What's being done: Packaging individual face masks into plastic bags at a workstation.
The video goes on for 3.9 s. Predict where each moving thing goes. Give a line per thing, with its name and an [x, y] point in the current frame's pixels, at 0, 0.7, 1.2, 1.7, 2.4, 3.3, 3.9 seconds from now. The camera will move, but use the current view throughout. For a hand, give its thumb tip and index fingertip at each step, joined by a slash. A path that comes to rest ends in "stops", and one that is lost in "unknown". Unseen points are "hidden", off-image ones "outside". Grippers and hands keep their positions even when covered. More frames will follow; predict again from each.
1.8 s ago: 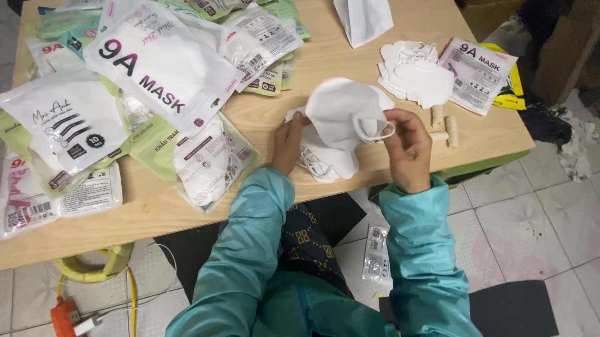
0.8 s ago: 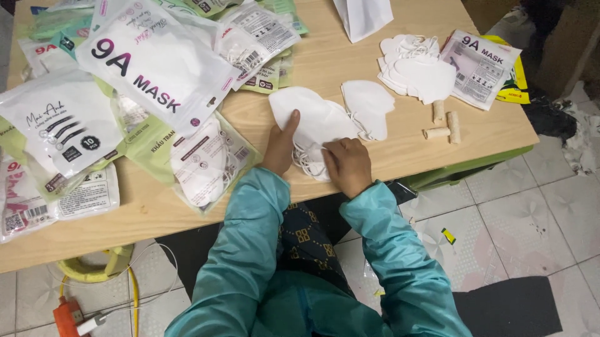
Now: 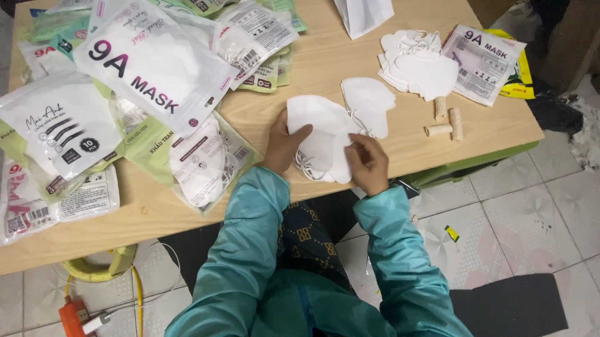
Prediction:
white folded face mask: [319, 126] [315, 116] [310, 104] hidden hidden hidden hidden
white folded face mask: [368, 105] [368, 105] [371, 104] [389, 96] [324, 125] hidden hidden
left hand: [313, 125]/[301, 107] [301, 115]/[300, 104] [291, 104]/[297, 96] [317, 122]/[316, 105] [316, 122]/[308, 112] [321, 127]/[289, 101] [316, 117]/[318, 113]
right hand: [349, 148]/[349, 135] [372, 133]/[382, 122] [392, 124]/[390, 125] [392, 135]/[391, 129] [376, 129]/[378, 123] [364, 137]/[373, 118] [386, 123]/[386, 114]

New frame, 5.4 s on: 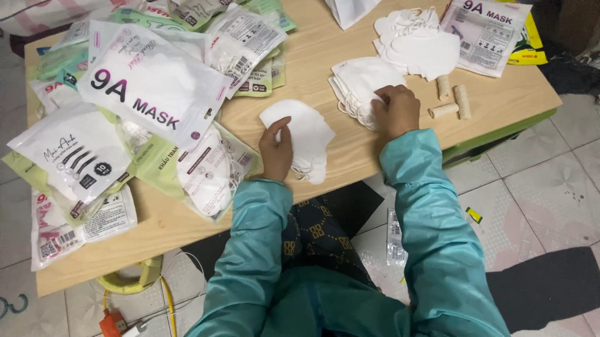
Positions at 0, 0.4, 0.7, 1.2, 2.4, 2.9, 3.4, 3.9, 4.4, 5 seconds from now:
left hand: [285, 129]/[289, 117] [278, 120]/[285, 116] [285, 127]/[283, 116] [284, 126]/[286, 121] [289, 122]/[287, 120] [286, 137]/[288, 121] [290, 131]/[283, 120] [290, 135]/[287, 120] [290, 130]/[276, 115] [291, 133]/[289, 119]
right hand: [374, 103]/[377, 94] [343, 117]/[339, 112] [349, 107]/[350, 95] [363, 105]/[363, 100] [314, 162]/[309, 157] [384, 108]/[386, 104] [315, 162]/[313, 149] [383, 112]/[381, 108] [337, 148]/[329, 140] [383, 107]/[382, 103]

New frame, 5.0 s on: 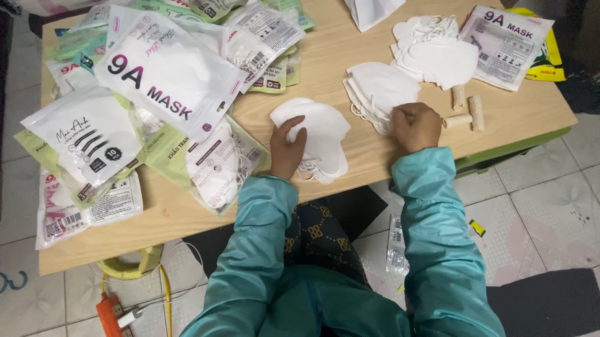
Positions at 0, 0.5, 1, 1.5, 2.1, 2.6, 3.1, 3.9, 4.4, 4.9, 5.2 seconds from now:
stack of white face masks: [316, 137] [315, 137] [314, 138] [329, 163] [329, 153] [337, 154] [314, 114] stops
left hand: [302, 130]/[301, 116] [302, 130]/[301, 117] [301, 126]/[289, 115] [296, 140]/[305, 129] [329, 159]/[313, 132] [332, 159]/[325, 122] [316, 106]/[310, 100] [311, 110]/[309, 101] [312, 108]/[309, 98] stops
right hand: [396, 112]/[396, 108] [395, 104]/[395, 102] [343, 148]/[337, 135] [343, 153]/[345, 140] [324, 166]/[336, 128] [323, 155]/[338, 128] [356, 133]/[358, 119] [349, 138]/[364, 116] [346, 139]/[346, 125] [342, 142]/[341, 132] [340, 145]/[343, 129]

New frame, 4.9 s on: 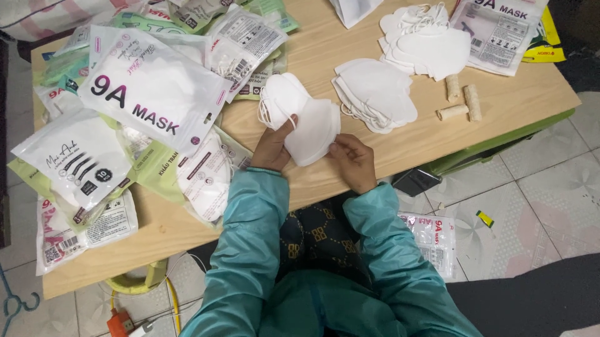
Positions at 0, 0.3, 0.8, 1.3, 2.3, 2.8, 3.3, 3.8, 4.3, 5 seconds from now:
white folded face mask: [378, 92] [378, 92] [378, 92] [378, 92] [378, 92] [378, 92] [378, 92] [375, 85] [384, 99] [328, 140]
right hand: [330, 144]/[329, 134] [330, 147]/[331, 131] [330, 147]/[343, 117] [329, 150]/[337, 125] [335, 145]/[339, 123] [335, 143]/[337, 126] [335, 145]/[354, 116] [370, 109]/[375, 95] [421, 68]/[412, 67] [357, 96]/[349, 97]

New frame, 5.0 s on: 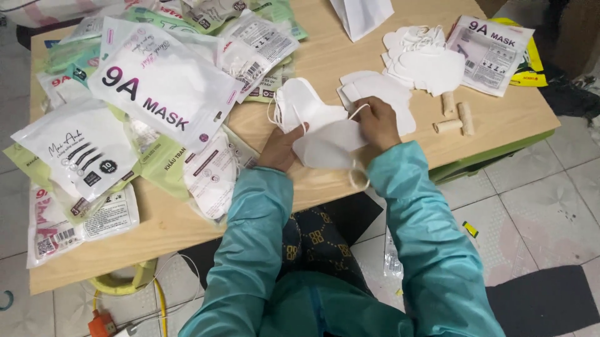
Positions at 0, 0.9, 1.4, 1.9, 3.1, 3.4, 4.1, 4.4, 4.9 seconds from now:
stack of white face masks: [307, 114] [325, 137] [327, 133] [326, 129] [310, 105] [312, 105] [302, 101] [271, 122] [325, 147]
9A MASK plastic bag: [487, 55] [487, 55] [487, 55] [487, 55] [512, 43] [506, 62] [483, 23] [339, 100] [326, 93]
white folded face mask: [331, 145] [325, 130] hidden hidden hidden hidden hidden hidden hidden
left hand: [308, 122]/[307, 113] [317, 135]/[312, 121] [302, 115]/[307, 116] [323, 144]/[314, 108] [309, 119]/[299, 110] [309, 119]/[300, 111] [302, 116]/[291, 109] [278, 130]/[262, 127] [322, 166]/[312, 166]
right hand: [362, 105]/[354, 105] [364, 149]/[359, 145] [333, 145]/[362, 107] [329, 145]/[347, 105] [532, 80]/[526, 90] [526, 82]/[514, 98] [418, 69]/[426, 46] [305, 145]/[303, 138] [341, 155]/[356, 134]

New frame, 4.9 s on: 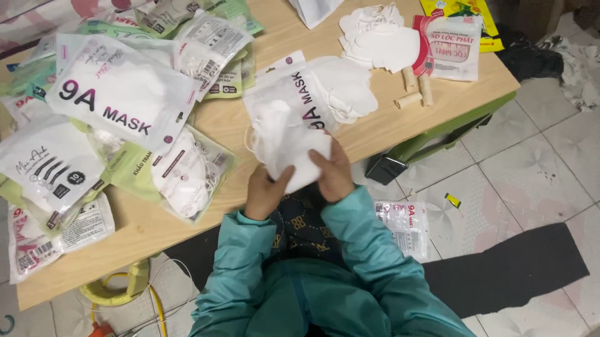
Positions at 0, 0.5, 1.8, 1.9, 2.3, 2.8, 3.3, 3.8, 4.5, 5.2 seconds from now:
stack of white face masks: [292, 145] [344, 113] [347, 113] [346, 113] [356, 112] [350, 115] [325, 122] [292, 142] [306, 149] [306, 161]
9A MASK plastic bag: [285, 92] [284, 87] [273, 136] [275, 135] [273, 137] [261, 138] [244, 138] [244, 135] [246, 126] [264, 131]
left hand: [290, 164]/[282, 165] [277, 139]/[275, 136] [233, 159]/[212, 140] [240, 161]/[215, 137] [322, 156]/[308, 131] [334, 160]/[308, 154] [284, 157]/[284, 152] [286, 149]/[281, 145] [275, 132]/[274, 128] [285, 148]/[287, 137]
right hand: [308, 150]/[322, 128] [353, 122]/[372, 115] [358, 125]/[375, 116] [357, 124]/[373, 115] [364, 120]/[388, 114] [355, 129]/[371, 116] [334, 135]/[341, 116] [298, 150]/[298, 123] [298, 160]/[278, 146] [309, 157]/[340, 125]

